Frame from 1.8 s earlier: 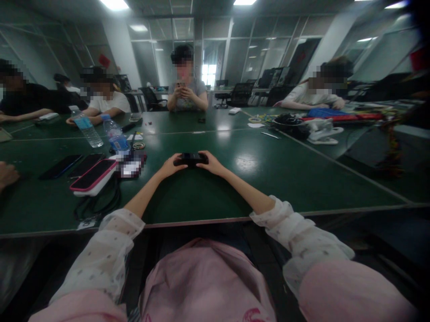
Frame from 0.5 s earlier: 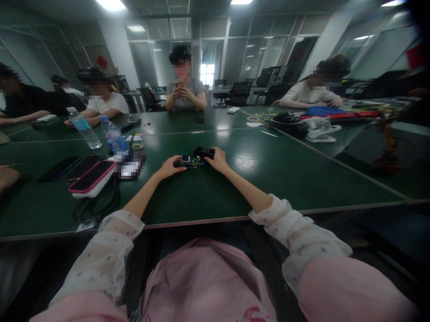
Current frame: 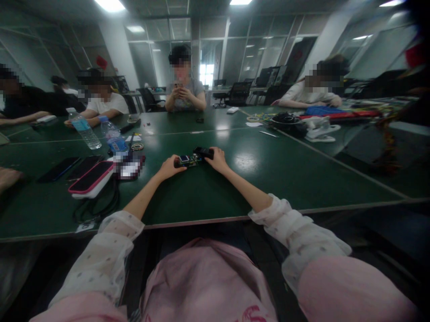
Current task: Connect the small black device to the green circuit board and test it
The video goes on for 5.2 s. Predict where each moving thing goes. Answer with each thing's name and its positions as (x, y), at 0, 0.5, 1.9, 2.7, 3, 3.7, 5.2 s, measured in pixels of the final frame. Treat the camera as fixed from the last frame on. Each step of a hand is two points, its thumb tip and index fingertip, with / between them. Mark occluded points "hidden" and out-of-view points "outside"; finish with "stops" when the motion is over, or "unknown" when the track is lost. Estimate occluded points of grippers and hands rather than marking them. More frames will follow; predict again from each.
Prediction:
black plastic device casing: (204, 153) (205, 144) (195, 153) (190, 155) (189, 155) (190, 153) (199, 152)
left hand: (186, 169)/(181, 160) (185, 163)/(183, 156) (187, 164)/(185, 157) (175, 151)/(174, 153) (175, 151)/(172, 154) (185, 163)/(176, 152) (183, 167)/(179, 155)
right hand: (207, 158)/(209, 149) (209, 144)/(212, 145) (198, 154)/(199, 152) (193, 162)/(194, 150) (192, 163)/(192, 150) (196, 157)/(194, 149) (201, 155)/(202, 149)

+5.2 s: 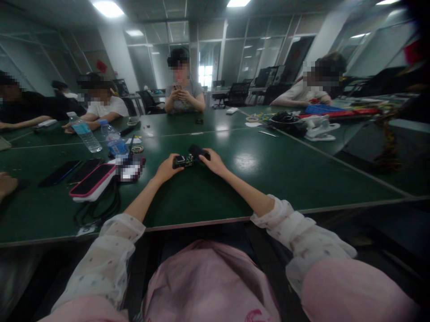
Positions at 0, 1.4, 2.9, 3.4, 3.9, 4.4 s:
black plastic device casing: (199, 153) (189, 157) stops
right hand: (200, 156)/(202, 150) (198, 162)/(193, 151) (196, 168)/(195, 152) (194, 168)/(196, 149) (194, 167)/(192, 154) (195, 167)/(195, 153)

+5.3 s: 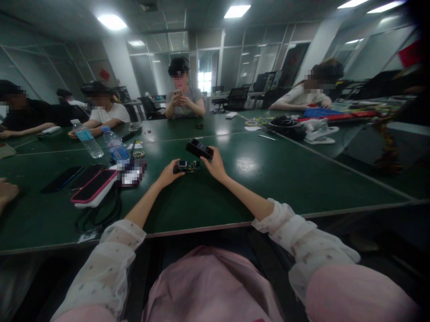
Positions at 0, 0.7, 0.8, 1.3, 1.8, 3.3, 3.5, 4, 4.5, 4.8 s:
black plastic device casing: (200, 149) (201, 153) (204, 154) (195, 155) (189, 166) stops
right hand: (202, 158)/(208, 147) (203, 159)/(209, 151) (205, 159)/(211, 152) (199, 161)/(202, 152) (195, 174)/(194, 161) (194, 175)/(194, 164) (194, 175)/(194, 164) (194, 173)/(195, 162) (194, 170)/(196, 162) (194, 169)/(196, 162)

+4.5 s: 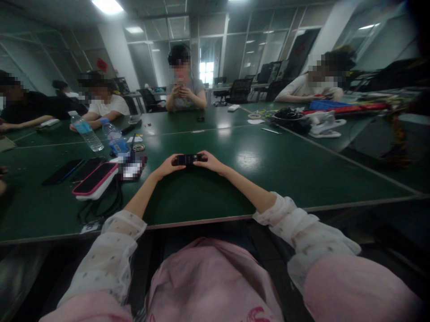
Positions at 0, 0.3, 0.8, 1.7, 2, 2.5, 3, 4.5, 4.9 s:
black plastic device casing: (189, 159) (190, 159) (191, 158) (192, 158) (192, 158) (203, 142) (207, 150) (207, 151) (202, 153)
right hand: (195, 164)/(197, 156) (195, 163)/(196, 155) (197, 158)/(199, 152) (197, 164)/(197, 153) (197, 165)/(198, 154) (205, 148)/(211, 141) (208, 155)/(214, 147) (211, 148)/(213, 149) (207, 151)/(209, 153)

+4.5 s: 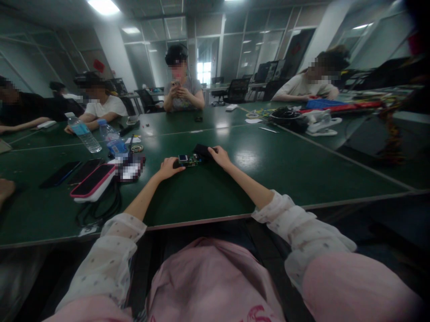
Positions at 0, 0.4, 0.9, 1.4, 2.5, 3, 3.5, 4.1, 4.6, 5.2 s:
black plastic device casing: (205, 151) (201, 153) (199, 155) (200, 155) (191, 155) (188, 160) stops
left hand: (184, 168)/(179, 160) (184, 168)/(179, 161) (185, 168)/(179, 161) (185, 168)/(179, 161) (184, 169)/(179, 158) (184, 169)/(179, 155) (182, 159)/(183, 158) stops
right hand: (209, 148)/(212, 149) (205, 150)/(207, 153) (201, 154)/(204, 155) (200, 155)/(204, 155) (197, 157)/(193, 150) (195, 165)/(194, 153) (196, 168)/(194, 157) (196, 160)/(195, 156) stops

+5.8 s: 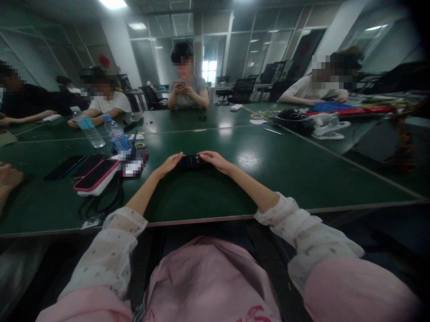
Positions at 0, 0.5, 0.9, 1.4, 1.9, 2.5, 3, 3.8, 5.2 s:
black plastic device casing: (191, 161) (192, 161) (192, 161) (192, 160) (192, 161) (192, 160) (192, 159) (193, 158) (208, 150)
left hand: (182, 153)/(186, 156) (182, 153)/(187, 156) (182, 153)/(187, 156) (182, 153)/(186, 155) (183, 154)/(187, 155) (183, 153)/(187, 156) (183, 153)/(186, 156) (182, 153)/(185, 154) (188, 167)/(186, 157)
right hand: (201, 156)/(197, 154) (202, 154)/(197, 155) (202, 155)/(197, 155) (201, 155)/(197, 155) (201, 154)/(197, 155) (202, 154)/(198, 156) (202, 153)/(199, 156) (198, 165)/(198, 153) (210, 154)/(215, 146)

